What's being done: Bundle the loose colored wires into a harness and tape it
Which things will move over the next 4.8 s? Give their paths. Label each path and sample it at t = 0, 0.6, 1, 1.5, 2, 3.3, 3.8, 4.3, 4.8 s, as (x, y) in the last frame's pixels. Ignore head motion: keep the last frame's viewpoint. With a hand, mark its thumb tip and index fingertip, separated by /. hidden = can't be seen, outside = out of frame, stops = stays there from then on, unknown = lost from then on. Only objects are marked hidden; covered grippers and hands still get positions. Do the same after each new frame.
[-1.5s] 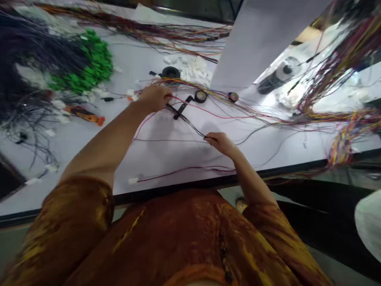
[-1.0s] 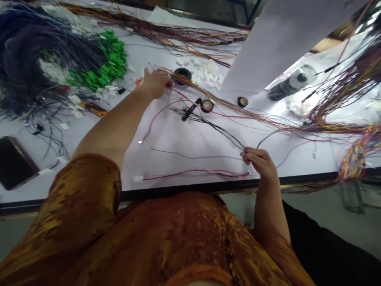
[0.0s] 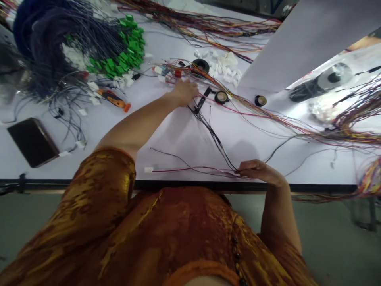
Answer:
colored wire harness with white connector: (214, 139) (211, 136) (203, 136) (212, 146) (209, 161) (200, 149) (204, 145) (200, 149) (202, 149)
left hand: (190, 96)/(197, 96) (173, 107)/(176, 107) (145, 110)/(140, 112) (134, 148)/(133, 149) (132, 162)/(132, 160) (148, 158)/(147, 161) (153, 169)/(152, 166) (145, 166)/(144, 161) (151, 169)/(149, 164)
right hand: (240, 174)/(238, 176) (245, 170)/(241, 170) (244, 153)/(247, 158) (257, 142)/(256, 151) (255, 142)/(258, 146) (198, 145)/(199, 137) (157, 161)/(161, 161) (153, 165)/(159, 167) (154, 165)/(158, 169)

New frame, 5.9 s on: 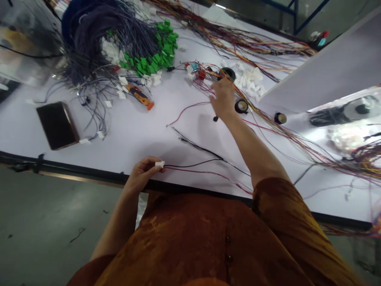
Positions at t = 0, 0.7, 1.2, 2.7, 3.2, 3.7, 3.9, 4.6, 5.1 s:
colored wire harness with white connector: (217, 158) (214, 165) (214, 166) (214, 164) (213, 165) (205, 164) (211, 165) (216, 166) (219, 167)
left hand: (161, 166)/(159, 163) (159, 167)/(160, 162) (165, 176)/(165, 171) (157, 162)/(155, 161) (157, 159)/(154, 156) (155, 157)/(158, 146) (157, 160)/(164, 143) (240, 118)/(243, 116) (248, 97)/(246, 97)
right hand: (209, 98)/(210, 91) (171, 163)/(176, 165) (170, 169)/(174, 172) (254, 166)/(254, 168) (275, 129)/(269, 129) (255, 102)/(252, 103) (266, 97)/(262, 99) (258, 105)/(255, 104) (251, 110)/(248, 106)

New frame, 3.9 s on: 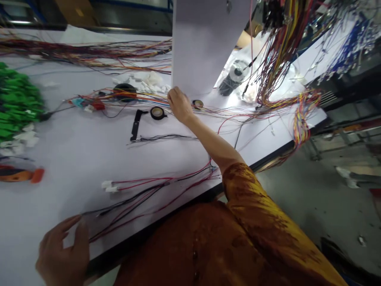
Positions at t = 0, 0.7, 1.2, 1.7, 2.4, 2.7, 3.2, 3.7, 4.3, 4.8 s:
colored wire harness with white connector: (164, 184) (168, 183) (169, 182) (169, 182) (160, 187) (160, 188) (152, 199) (158, 191) (150, 201) (145, 200)
left hand: (87, 232)/(78, 210) (151, 131)/(154, 126) (152, 104)/(150, 106) unknown
right hand: (167, 97)/(168, 99) (165, 107)/(164, 108) (162, 115)/(158, 112) (169, 92)/(169, 96) (178, 157)/(171, 156) (171, 183)/(173, 187) (175, 172)/(177, 173) (193, 139)/(198, 144) (195, 131)/(196, 125) (85, 238)/(86, 239)

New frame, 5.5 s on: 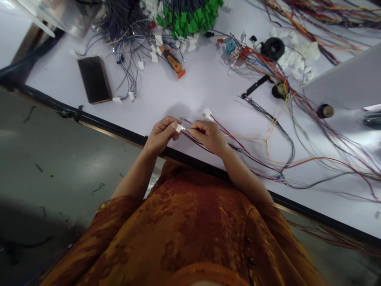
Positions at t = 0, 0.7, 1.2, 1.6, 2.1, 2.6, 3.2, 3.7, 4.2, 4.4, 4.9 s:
colored wire harness with white connector: (231, 146) (227, 145) (233, 147) (220, 141) (227, 142) (229, 141) (230, 141) (234, 146) (225, 144) (236, 147) (235, 145)
black electrical tape roll: (281, 90) (281, 90) (281, 90) (281, 90) (284, 82) (275, 94) (320, 99) (199, 121) (184, 134) (190, 127) (197, 127)
left hand: (178, 123)/(181, 124) (182, 130)/(180, 128) (187, 130)/(183, 127) (187, 128)/(182, 124) (188, 128)/(179, 126) (187, 128)/(180, 126) (187, 129)/(179, 128) (185, 131)/(178, 129) (185, 126)/(176, 128) (190, 134)/(181, 131) (188, 125)/(178, 125)
right hand: (188, 130)/(193, 137) (186, 132)/(189, 139) (189, 136)/(187, 138) (227, 140)/(225, 136) (282, 92)/(277, 87) (283, 105)/(281, 96) (309, 104)/(313, 100) (197, 116)/(195, 114) (190, 148)/(181, 146) (191, 125)/(193, 122) (196, 137)/(199, 128)

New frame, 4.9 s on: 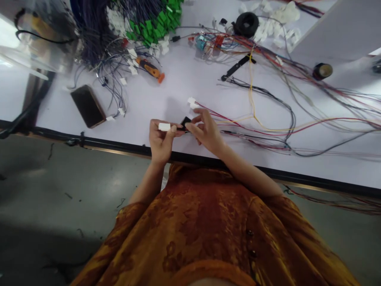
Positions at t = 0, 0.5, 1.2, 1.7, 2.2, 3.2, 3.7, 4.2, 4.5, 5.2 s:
colored wire harness with white connector: (226, 133) (220, 129) (223, 128) (235, 133) (244, 130) (230, 127) (229, 122) (225, 130) (226, 129) (233, 122)
black electrical tape roll: (186, 124) (186, 122) (195, 126) (205, 132) (211, 122) (209, 123) (210, 126) (217, 119) (225, 122) (220, 129)
left hand: (175, 125)/(167, 127) (173, 121)/(165, 124) (188, 118)/(191, 124) (184, 121)/(187, 124) (184, 121)/(185, 123) (203, 114)/(206, 119) (196, 113)/(201, 117) (209, 136)/(211, 137) (214, 129)/(213, 126) (208, 113)/(206, 118)
right hand: (187, 134)/(188, 125) (195, 141)/(190, 136) (201, 138)/(197, 128) (204, 134)/(200, 124) (210, 124)/(206, 119) (217, 139)/(213, 133) (216, 138)/(212, 131) (218, 116)/(220, 115) (228, 115)/(226, 115) (218, 148)/(210, 141)

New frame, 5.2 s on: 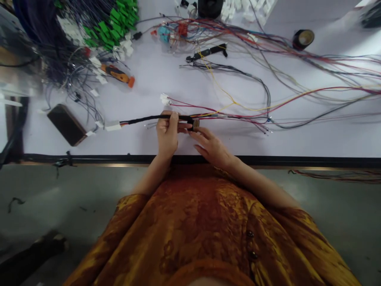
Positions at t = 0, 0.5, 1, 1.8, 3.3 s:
colored wire harness with white connector: (205, 116) (198, 126) (202, 119) (210, 119) (212, 125)
black electrical tape roll: (194, 126) (188, 115) (194, 122) (198, 127) (211, 115)
left hand: (175, 111)/(178, 116) (189, 132)/(191, 133) (184, 121)/(184, 120) (190, 121)/(185, 118) (194, 126)/(190, 124)
right hand: (197, 145)/(188, 139) (184, 110)/(188, 103) (201, 125)/(196, 121) (203, 142)/(195, 129) (216, 115)/(210, 105)

